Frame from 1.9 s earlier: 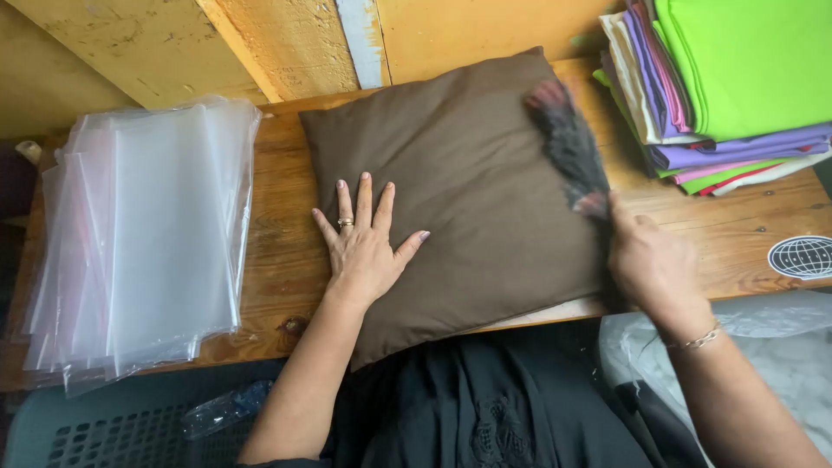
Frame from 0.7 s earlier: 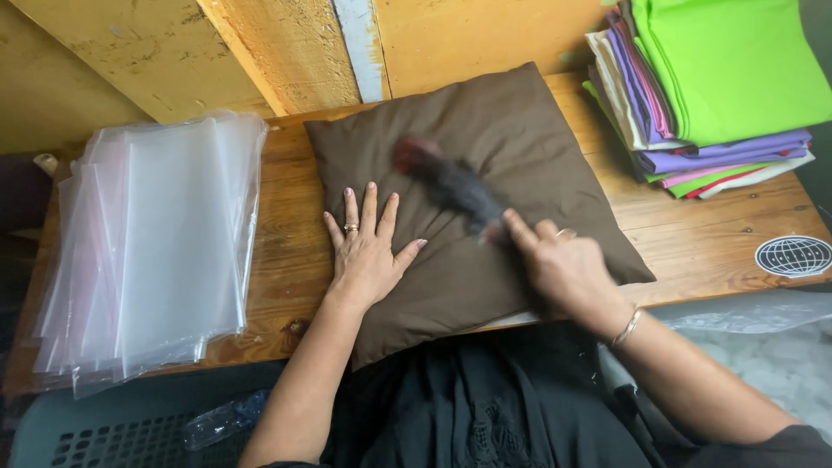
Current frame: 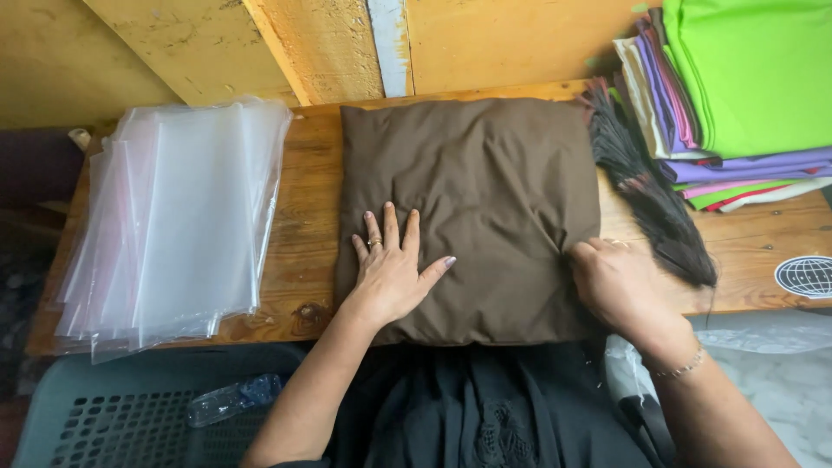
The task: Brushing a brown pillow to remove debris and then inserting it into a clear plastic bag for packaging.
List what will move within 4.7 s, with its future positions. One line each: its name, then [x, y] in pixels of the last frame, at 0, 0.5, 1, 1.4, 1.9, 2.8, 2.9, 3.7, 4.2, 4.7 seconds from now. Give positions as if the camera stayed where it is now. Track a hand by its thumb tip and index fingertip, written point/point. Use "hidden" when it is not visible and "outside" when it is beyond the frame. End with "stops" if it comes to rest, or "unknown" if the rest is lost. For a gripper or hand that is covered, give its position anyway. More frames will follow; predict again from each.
brown pillow: [471, 221] [469, 219] [483, 212] [489, 220] [427, 222] [486, 245] [486, 245] [484, 238] stops
dark feather duster: [646, 192] [646, 192] [646, 192] [652, 192] [694, 141] [483, 153] [569, 124] [397, 278] [401, 195] [470, 170]
left hand: [450, 261]/[412, 216] [434, 254]/[404, 209] [420, 224]/[420, 200] [446, 190]/[412, 156] [385, 249]/[417, 222] [500, 289]/[480, 224] [501, 284]/[480, 223] [515, 290]/[508, 235] [515, 283]/[501, 245] [512, 282]/[506, 229]
right hand: [575, 267]/[581, 269] [532, 214]/[546, 177] [566, 172]/[559, 160] [645, 232]/[692, 223] [681, 232]/[683, 192] [570, 196]/[550, 177] [619, 179]/[608, 160] [491, 275]/[493, 274] [488, 225]/[467, 212] [561, 232]/[540, 207]

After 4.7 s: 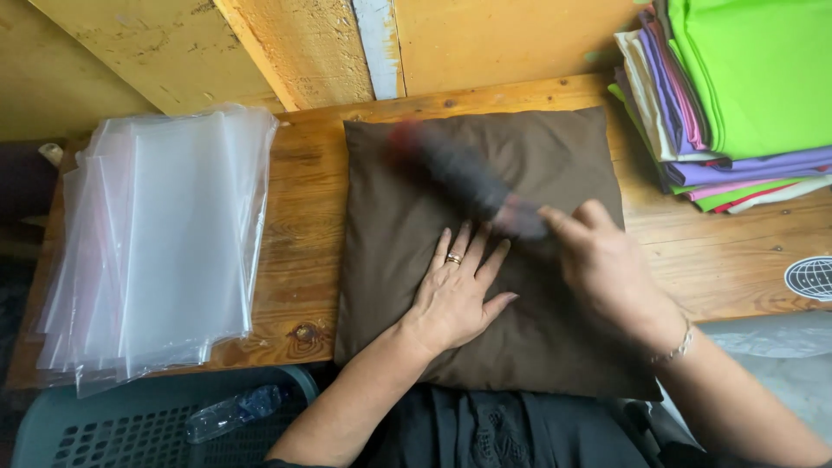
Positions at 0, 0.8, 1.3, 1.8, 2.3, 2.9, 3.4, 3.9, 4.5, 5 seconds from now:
brown pillow: [486, 250] [464, 225] [451, 214] [453, 214] [470, 229] [426, 218] [441, 217] [522, 252] [524, 250] [469, 239]
dark feather duster: [468, 185] [477, 109] [441, 217] [432, 261] [470, 228] [480, 220] [429, 235] [415, 247] [451, 236] [432, 275]
left hand: [516, 299]/[507, 242] [492, 304]/[469, 253] [479, 282]/[449, 240] [482, 275]/[448, 231] [458, 255]/[428, 206] [440, 240]/[380, 206] [453, 260]/[425, 234] [523, 307]/[516, 251] [514, 295]/[463, 218] [461, 269]/[410, 224]
right hand: [565, 244]/[542, 219] [570, 150]/[560, 129] [545, 275]/[513, 237] [540, 303]/[509, 274] [569, 279]/[543, 252] [577, 300]/[554, 262] [523, 294]/[506, 264] [511, 303]/[506, 293] [543, 299]/[533, 278] [540, 342]/[514, 308]

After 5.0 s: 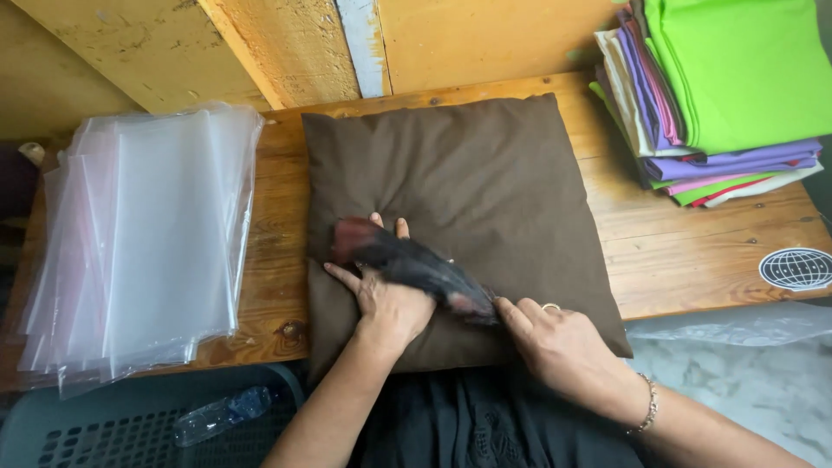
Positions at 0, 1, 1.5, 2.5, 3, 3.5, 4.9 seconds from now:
brown pillow: [455, 234] [459, 236] [462, 233] [499, 215] [520, 216] [518, 213] [514, 226]
dark feather duster: [419, 269] [539, 141] [609, 153] [664, 263] stops
left hand: [447, 263]/[397, 219] [455, 266]/[411, 222] [457, 268]/[411, 221] [410, 227]/[413, 223] [488, 265]/[465, 214] [488, 268]/[455, 222] [172, 224]/[163, 219]
right hand: [526, 334]/[500, 301] [585, 227]/[576, 204] [631, 218]/[642, 215] [596, 222]/[577, 217] [508, 274]/[506, 220] [494, 272]/[484, 223] [396, 265]/[383, 222]

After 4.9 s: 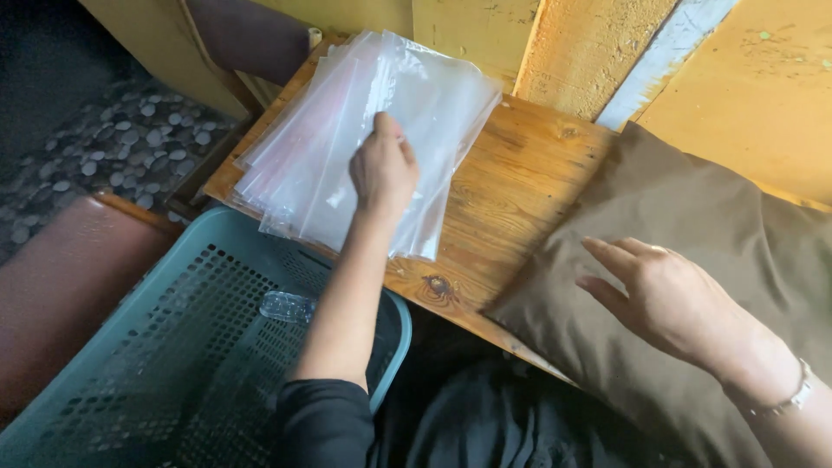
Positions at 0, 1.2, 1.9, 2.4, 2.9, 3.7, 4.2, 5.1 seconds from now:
brown pillow: [689, 299] [689, 299] [689, 299] [689, 299] [689, 299] [689, 299] [689, 299] [690, 316]
clear plastic zip bag: [397, 156] [541, 203] [647, 239] [673, 258] [717, 296] [754, 255] [607, 250] [569, 221]
left hand: [397, 143]/[395, 135] [505, 220]/[501, 187] [437, 190]/[433, 151] [492, 201]/[494, 176] [564, 221]/[559, 200] [672, 201]/[689, 202] [741, 332]/[680, 260] [588, 246]/[608, 255]
right hand: [582, 286]/[586, 241] [634, 199]/[618, 191] [783, 259]/[773, 232] outside unknown

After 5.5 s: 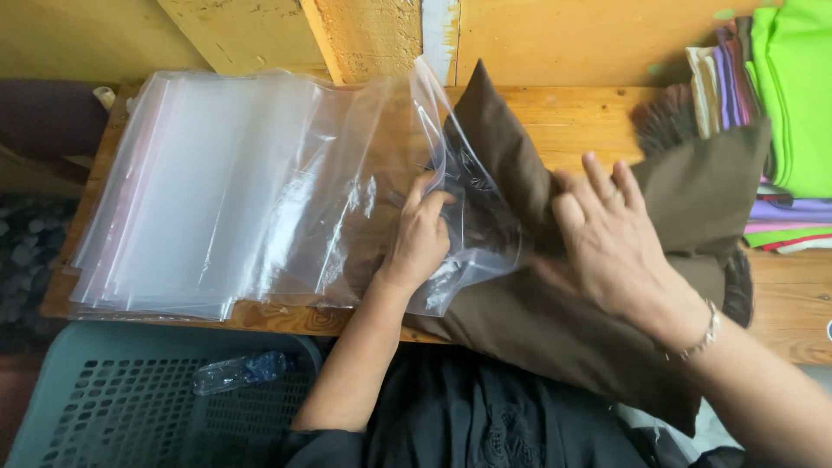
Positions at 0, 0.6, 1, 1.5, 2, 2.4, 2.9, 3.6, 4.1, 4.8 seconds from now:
brown pillow: [591, 254] [610, 237] [696, 231] [663, 269] [640, 246] [621, 244] [578, 255] [562, 238] [547, 231] [539, 211]
clear plastic zip bag: [390, 202] [374, 211] [406, 220] [392, 217] [405, 197] [394, 176] [368, 229] [390, 207] [382, 207] [429, 195]
left hand: [430, 217]/[453, 201] [475, 217]/[441, 184] [480, 227]/[512, 199] [466, 197]/[477, 184] [500, 244]/[534, 200] [461, 275]/[462, 262] [508, 199]/[477, 165] [515, 173]/[514, 173] [518, 174]/[504, 145] [590, 218]/[571, 147]
right hand: [539, 267]/[560, 198] [623, 258]/[608, 193] [764, 236]/[738, 154] [696, 262]/[617, 211] [641, 218]/[597, 158] [609, 210]/[601, 152] [545, 243]/[541, 237] [539, 284]/[555, 183] [597, 276]/[595, 201] [615, 205]/[624, 156]

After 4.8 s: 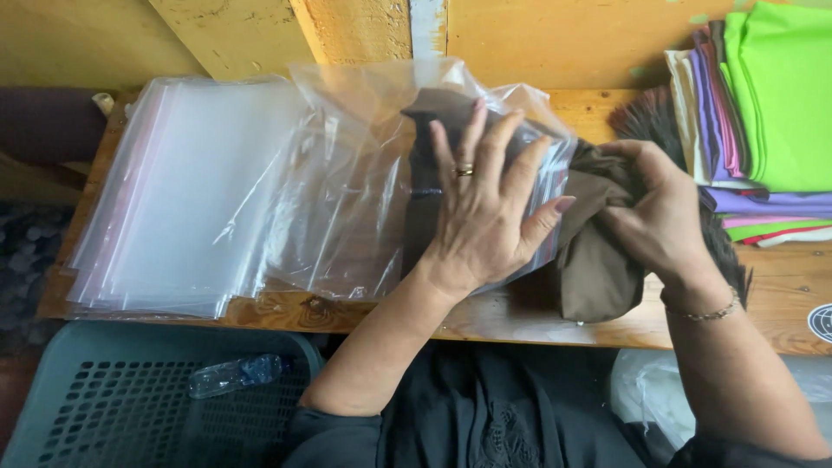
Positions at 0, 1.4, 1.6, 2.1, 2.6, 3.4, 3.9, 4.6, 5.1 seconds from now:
brown pillow: [526, 208] [507, 215] [510, 215] [484, 206] [508, 196] [474, 195] [481, 187] [455, 180] [448, 178]
clear plastic zip bag: [416, 189] [391, 171] [394, 170] [405, 152] [438, 147] [436, 150] [448, 161] [442, 161] [448, 172]
left hand: [568, 208]/[550, 142] [525, 258]/[523, 189] [515, 259]/[527, 208] [471, 210]/[481, 207] [496, 223]/[495, 200] [555, 218]/[558, 176] [610, 250]/[623, 205] [590, 233]/[582, 186] [648, 289]/[648, 229]
right hand: [597, 200]/[604, 152] [571, 232]/[575, 151] [586, 158]/[580, 99] [549, 189]/[534, 160] [622, 250]/[650, 181] [598, 263]/[581, 255] [616, 239]/[627, 221] [581, 268]/[635, 211] [568, 241]/[581, 205]

